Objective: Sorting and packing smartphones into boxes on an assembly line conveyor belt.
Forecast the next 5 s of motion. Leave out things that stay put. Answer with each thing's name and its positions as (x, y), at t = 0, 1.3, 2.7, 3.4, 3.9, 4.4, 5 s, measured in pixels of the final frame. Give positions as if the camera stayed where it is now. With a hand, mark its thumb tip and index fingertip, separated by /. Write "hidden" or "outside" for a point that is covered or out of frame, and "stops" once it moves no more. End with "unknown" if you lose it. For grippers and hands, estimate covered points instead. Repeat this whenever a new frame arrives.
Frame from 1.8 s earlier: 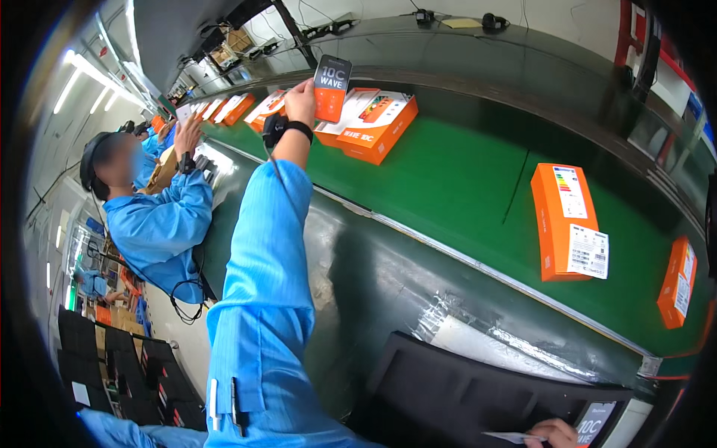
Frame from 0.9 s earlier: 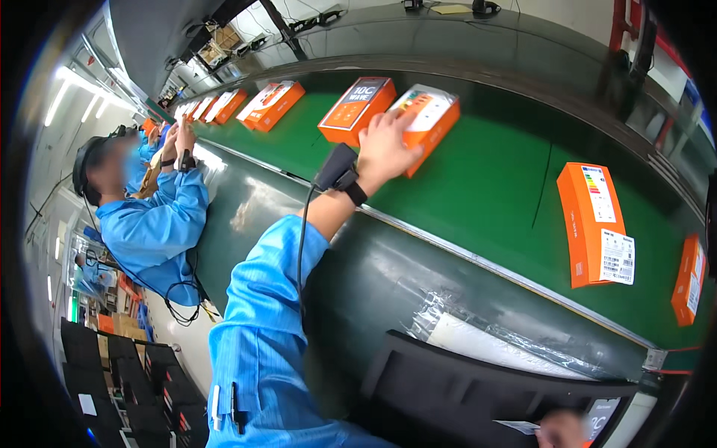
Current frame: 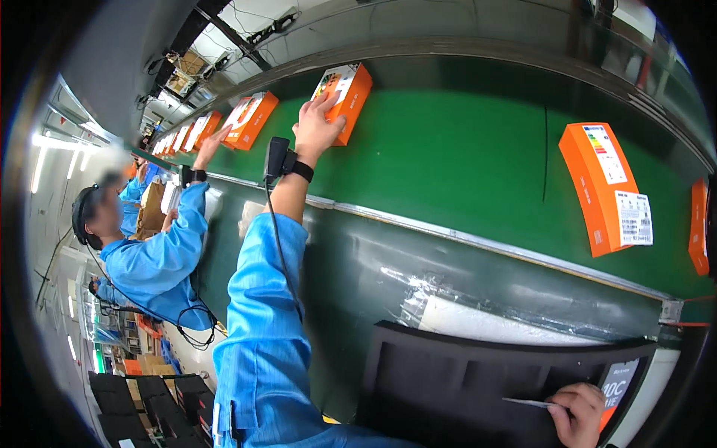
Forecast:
smartphone with 10C WAVE film: (613, 392) (613, 392) (576, 410) (238, 176) (249, 105) (260, 115) hidden
orange box lid: (341, 101) (430, 138) stops
orange box lid: hidden (192, 179) (192, 179) (192, 179) (192, 179) (192, 179) (206, 122)
white barcode label: (530, 403) (411, 146) stops
white barcode label: hidden hidden (616, 370) (594, 376) hidden hidden (605, 359)
left hand: (342, 118)/(337, 93) (340, 117)/(335, 109) (549, 395)/(573, 373) (221, 180)/(229, 170) (231, 104)/(235, 100) (269, 115)/(263, 105) (254, 121)/(248, 99)
right hand: (554, 408)/(558, 401) (604, 419)/(618, 408) (619, 403)/(630, 380) (594, 389)/(611, 361) unknown

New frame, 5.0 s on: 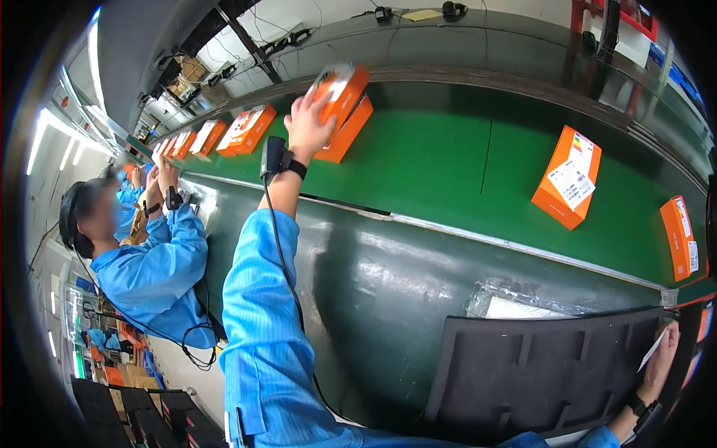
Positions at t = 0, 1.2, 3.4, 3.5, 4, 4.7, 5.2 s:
smartphone with 10C WAVE film: hidden hidden hidden hidden (674, 261) (634, 343) (617, 311)
smartphone with 10C WAVE film: hidden hidden hidden hidden (673, 328) (639, 405) (640, 399)
smartphone with 10C WAVE film: hidden hidden hidden hidden (661, 386) hidden (644, 426)
orange box lid: (337, 96) (340, 125) (600, 207) stops
black foam tray: (549, 375) (528, 368) outside outside hidden hidden hidden
black foam tray: hidden hidden hidden hidden (664, 357) (631, 418) (638, 398)
white barcode label: (652, 351) (645, 340) (615, 225) stops
left hand: (335, 120)/(331, 93) (352, 137)/(348, 118) (636, 309)/(640, 288) (652, 305)/(653, 280) (682, 268)/(665, 244) (616, 374)/(612, 354) (590, 395)/(582, 379)
right hand: (667, 333)/(668, 321) (658, 324)/(659, 312) outside outside unknown

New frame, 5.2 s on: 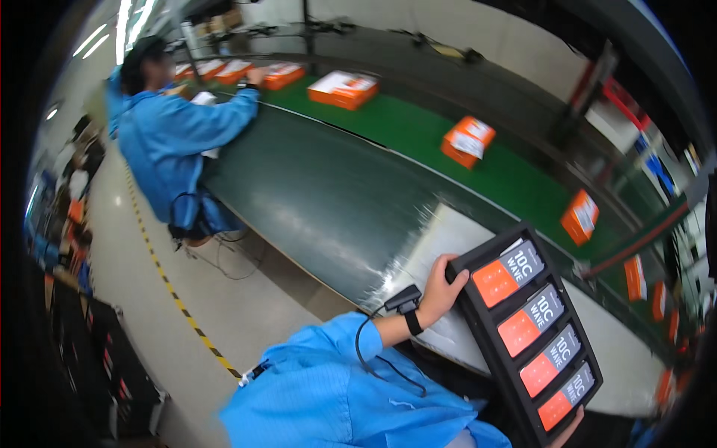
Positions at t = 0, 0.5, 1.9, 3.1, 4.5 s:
smartphone with 10C WAVE film: (507, 273) (449, 248) (406, 215) (342, 84) (365, 111)
smartphone with 10C WAVE film: (531, 320) (428, 224) stops
smartphone with 10C WAVE film: (550, 361) (468, 246) stops
black foam tray: (536, 340) (513, 288) (439, 244) stops
white barcode label: hidden hidden (452, 227) (560, 218) (516, 188)
left hand: (465, 273)/(456, 260) (426, 273)/(409, 245) (408, 222)/(403, 211) (357, 91)/(342, 80) (386, 104)/(376, 95)
right hand: (577, 411)/(576, 399) (608, 310)/(608, 292) (461, 239)/(467, 222) (563, 257)/(562, 250) (518, 236)/(523, 238)

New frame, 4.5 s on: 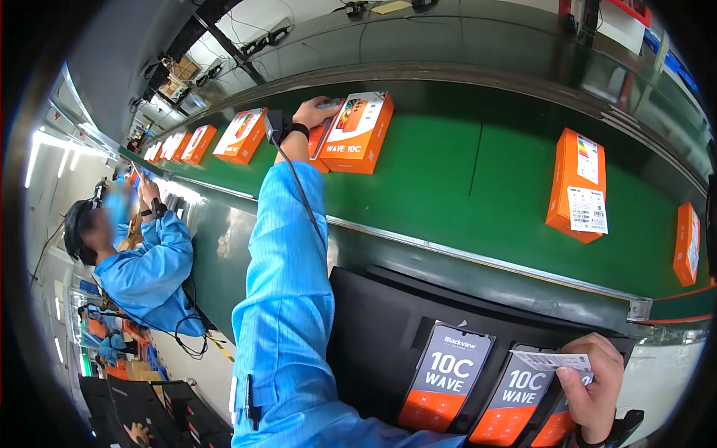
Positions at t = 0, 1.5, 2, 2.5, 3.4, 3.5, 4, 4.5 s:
smartphone with 10C WAVE film: (446, 379) (446, 379) (446, 379) (446, 379) (446, 379) (446, 379) (392, 354) (304, 368)
orange box lid: (358, 132) (323, 111) (348, 129) (422, 176) stops
white barcode label: (551, 363) (506, 365) (481, 321) (548, 286) (399, 206) stops
left hand: (339, 109)/(326, 101) (339, 126)/(325, 96) (348, 134)/(338, 108) (316, 134)/(326, 122) (384, 313)/(368, 275) (390, 361)/(363, 317) (407, 339)/(371, 284) (275, 338)/(332, 311)
right hand: (556, 375)/(569, 363) (520, 360)/(530, 341) (498, 343)/(503, 318) (520, 304)/(528, 275) (516, 282)/(513, 259) (512, 286)/(507, 262) (483, 319)/(477, 305) (405, 323)/(417, 302)

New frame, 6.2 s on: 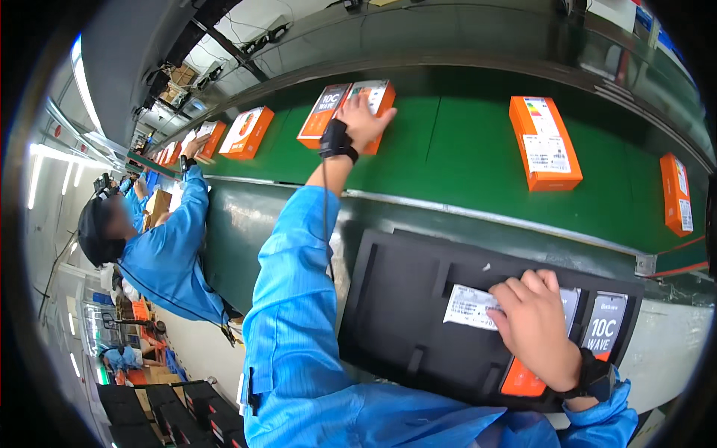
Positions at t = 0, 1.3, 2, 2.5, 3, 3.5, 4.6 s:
smartphone with 10C WAVE film: (541, 342) (541, 342) (541, 342) (541, 342) (541, 342) (529, 335) (525, 254)
orange box lid: (371, 112) (368, 100) (522, 143) stops
white barcode label: (473, 308) (469, 308) (464, 285) (419, 131) (529, 159) stops
white barcode label: hidden hidden hidden hidden hidden (523, 309) (589, 345)
left hand: (383, 110)/(359, 94) (364, 101)/(354, 80) (345, 101)/(352, 95) (417, 133)/(416, 117) (456, 275)/(475, 265) (523, 331)/(530, 334) (501, 248)/(514, 232)
right hand: (496, 315)/(501, 304) (499, 307)/(503, 303) (493, 301)/(497, 291) (536, 247)/(554, 205) (570, 226)/(599, 184) (667, 240)/(663, 223) (600, 327)/(602, 300)

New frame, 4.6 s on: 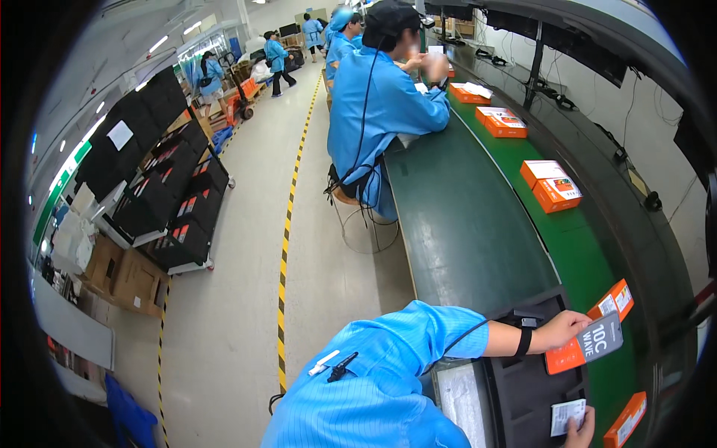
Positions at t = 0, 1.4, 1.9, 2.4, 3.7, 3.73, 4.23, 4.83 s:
smartphone with 10C WAVE film: (584, 343) (551, 166) (547, 178) (548, 180) hidden hidden hidden hidden
white barcode label: (568, 417) (560, 370) (555, 357) (555, 345) (548, 320) (546, 320) (553, 312) (571, 218)
left hand: (588, 323)/(593, 326) (554, 150)/(549, 148) (554, 169)/(540, 163) (555, 184)/(545, 174) (550, 187)/(553, 170) (551, 190)/(554, 172) (545, 163)/(548, 166) (568, 214)/(568, 212)
right hand: (570, 420)/(582, 407) (560, 386)/(561, 377) (557, 374)/(557, 365) (557, 363)/(557, 353) (550, 337)/(552, 327) (547, 337)/(549, 328) (553, 322)/(556, 312) (581, 314)/(599, 305)

